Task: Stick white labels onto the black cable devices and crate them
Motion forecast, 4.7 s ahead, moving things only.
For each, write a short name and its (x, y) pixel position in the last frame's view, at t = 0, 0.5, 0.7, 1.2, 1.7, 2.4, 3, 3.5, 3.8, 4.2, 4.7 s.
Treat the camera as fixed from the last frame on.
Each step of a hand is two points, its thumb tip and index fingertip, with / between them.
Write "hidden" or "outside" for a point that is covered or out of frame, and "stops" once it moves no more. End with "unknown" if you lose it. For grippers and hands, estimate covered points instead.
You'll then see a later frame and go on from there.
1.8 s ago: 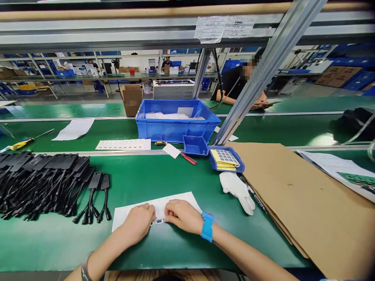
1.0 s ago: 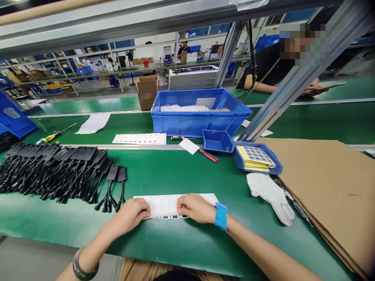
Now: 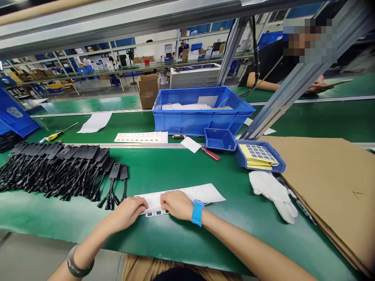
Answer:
white label backing sheet: (179, 198) (179, 200) (179, 199) (181, 199) (164, 196) (165, 196) (163, 194) (161, 193) (167, 196) (174, 176) (165, 157)
small white label: hidden hidden hidden hidden hidden hidden hidden hidden (210, 185) (223, 178) (216, 167)
left hand: (143, 207)/(146, 213) (143, 203)/(144, 208) (158, 202)/(154, 207) (150, 202)/(151, 205) (148, 198)/(147, 200) (147, 196)/(146, 197) (199, 193)/(196, 194) (197, 183)/(194, 187) (195, 183)/(194, 188) (191, 162)/(191, 164) (135, 173)/(131, 171)
right hand: (163, 205)/(164, 208) (164, 204)/(164, 208) (163, 202)/(163, 205) (171, 201)/(172, 201) (190, 192)/(189, 193) (203, 192)/(203, 191) (208, 194)/(209, 195) (204, 179)/(204, 181) (207, 186)/(208, 181) (234, 175)/(234, 176) (230, 162)/(226, 163)

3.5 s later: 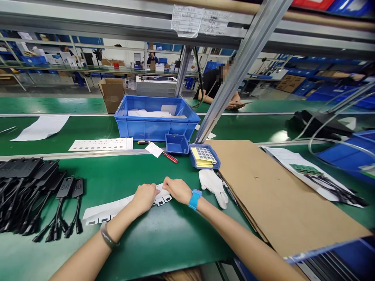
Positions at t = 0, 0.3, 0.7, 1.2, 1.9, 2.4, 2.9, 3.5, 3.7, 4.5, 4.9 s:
white label backing sheet: (126, 206) (133, 208) (139, 185) (130, 166) stops
black cable device: (78, 188) (78, 188) (78, 188) (79, 194) (120, 182) (150, 187) (154, 191) (155, 191) (155, 191) (154, 192) (152, 191)
small white label: hidden (168, 190) (175, 182) (171, 172) (159, 180) (159, 187) (156, 195) (157, 196) (157, 195) (156, 195) (153, 194)
left hand: (158, 190)/(156, 194) (156, 191)/(155, 195) (151, 170)/(151, 172) (93, 189)/(88, 188) (124, 187)/(121, 179) (154, 197)/(153, 185) (158, 204)/(158, 186) (158, 201)/(158, 186) (159, 201)/(158, 186) (157, 199)/(158, 186) (150, 188)/(156, 185)
right hand: (165, 185)/(165, 187) (166, 191)/(166, 187) (183, 180)/(182, 181) (179, 168)/(178, 169) (166, 174)/(165, 176) (162, 177)/(164, 181) (155, 185)/(157, 186) (156, 185)/(158, 186) (157, 185)/(158, 186) (156, 185)/(159, 178) (150, 196)/(150, 177)

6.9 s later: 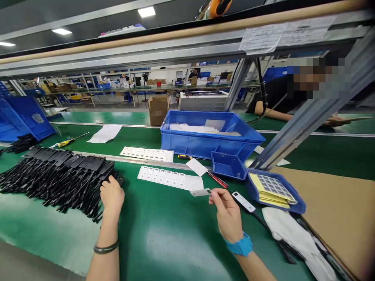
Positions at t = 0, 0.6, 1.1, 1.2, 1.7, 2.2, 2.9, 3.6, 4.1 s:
black cable device: (117, 182) (189, 209) (196, 215) (196, 215) (197, 214) (195, 212) (190, 211) (237, 200) (237, 200)
small white label: (200, 192) (197, 211) (197, 215) (197, 215) (198, 216) (195, 212) (190, 211) (237, 200) (237, 200)
left hand: (122, 185)/(115, 178) (197, 219)/(192, 204) (201, 224)/(198, 207) (201, 221)/(199, 207) (203, 222)/(200, 208) (195, 208)/(197, 206) (194, 208)/(192, 204) (168, 194)/(167, 183) (148, 187)/(145, 176)
right hand: (213, 193)/(211, 194) (201, 199)/(203, 202) (200, 202)/(200, 205) (199, 202)/(200, 205) (200, 203)/(201, 206) (193, 207)/(197, 194) (193, 209)/(189, 191) (195, 179)/(192, 174) (208, 183)/(207, 183)

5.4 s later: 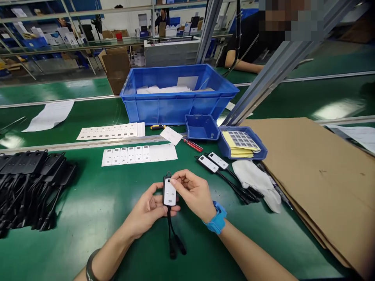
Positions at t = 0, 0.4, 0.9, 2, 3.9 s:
black cable device: (169, 191) (170, 192) (170, 192) (165, 177) (205, 171)
small white label: (170, 192) (171, 192) (171, 193) (165, 177) (205, 171)
left hand: (173, 204)/(169, 188) (174, 202)/(170, 189) (175, 203)/(171, 190) (154, 181)/(158, 174) unknown
right hand: (172, 180)/(172, 183) (172, 180)/(173, 183) (173, 181)/(173, 178) (167, 188)/(164, 164) (173, 176)/(173, 178)

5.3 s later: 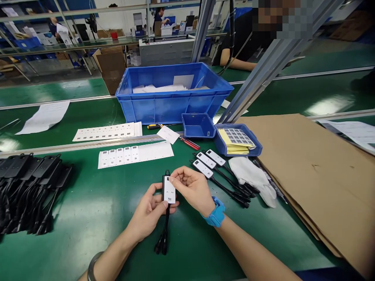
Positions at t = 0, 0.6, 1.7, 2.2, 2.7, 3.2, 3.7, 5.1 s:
black cable device: (169, 190) (168, 190) (186, 159) (201, 169) stops
black cable device: hidden hidden hidden hidden hidden (38, 179) (126, 169) (169, 190)
small white label: (169, 190) (168, 190) (186, 159) (201, 169) stops
small white label: hidden hidden hidden hidden (152, 164) (158, 175) (166, 176) (170, 191)
left hand: (172, 199)/(169, 187) (171, 199)/(168, 191) (142, 178)/(140, 165) (126, 176)/(123, 166) (98, 176)/(91, 166) (45, 179)/(25, 178) (133, 175)/(128, 171) (173, 201)/(171, 186)
right hand: (170, 178)/(171, 180) (169, 178)/(171, 168) (190, 170)/(185, 152) (140, 153)/(139, 148) (155, 167)/(155, 169) (166, 180)/(165, 182) (175, 172)/(174, 175) (171, 178)/(173, 181)

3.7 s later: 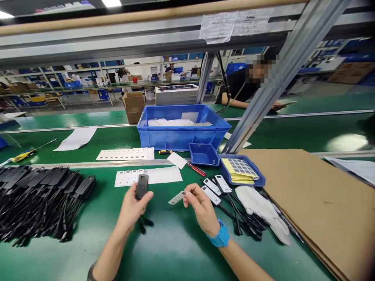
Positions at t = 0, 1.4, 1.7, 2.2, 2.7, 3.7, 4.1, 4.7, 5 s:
white label backing sheet: (149, 176) (149, 176) (149, 176) (149, 176) (149, 176) (156, 182) stops
black cable device: (142, 187) (179, 213) (179, 213) (172, 208) (170, 202) (214, 182) stops
black cable device: hidden hidden hidden hidden hidden hidden (85, 187) (166, 199) (176, 205)
small white label: (177, 198) (181, 214) (180, 214) (172, 208) (170, 202) (214, 182) stops
small white label: hidden hidden hidden hidden hidden (144, 186) (170, 197) (181, 203) (180, 205)
left hand: (150, 190)/(145, 187) (184, 218)/(182, 205) (185, 218)/(184, 208) (168, 201)/(175, 198) (166, 199)/(169, 193) (132, 193)/(130, 182) (88, 189)/(78, 183) (169, 203)/(166, 198) (178, 215)/(174, 199)
right hand: (187, 191)/(185, 195) (183, 197)/(184, 201) (183, 198)/(183, 192) (169, 221)/(171, 189) (171, 209)/(171, 184) (151, 179)/(150, 183) (182, 193)/(180, 195) (187, 191)/(187, 195) (182, 194)/(184, 197)

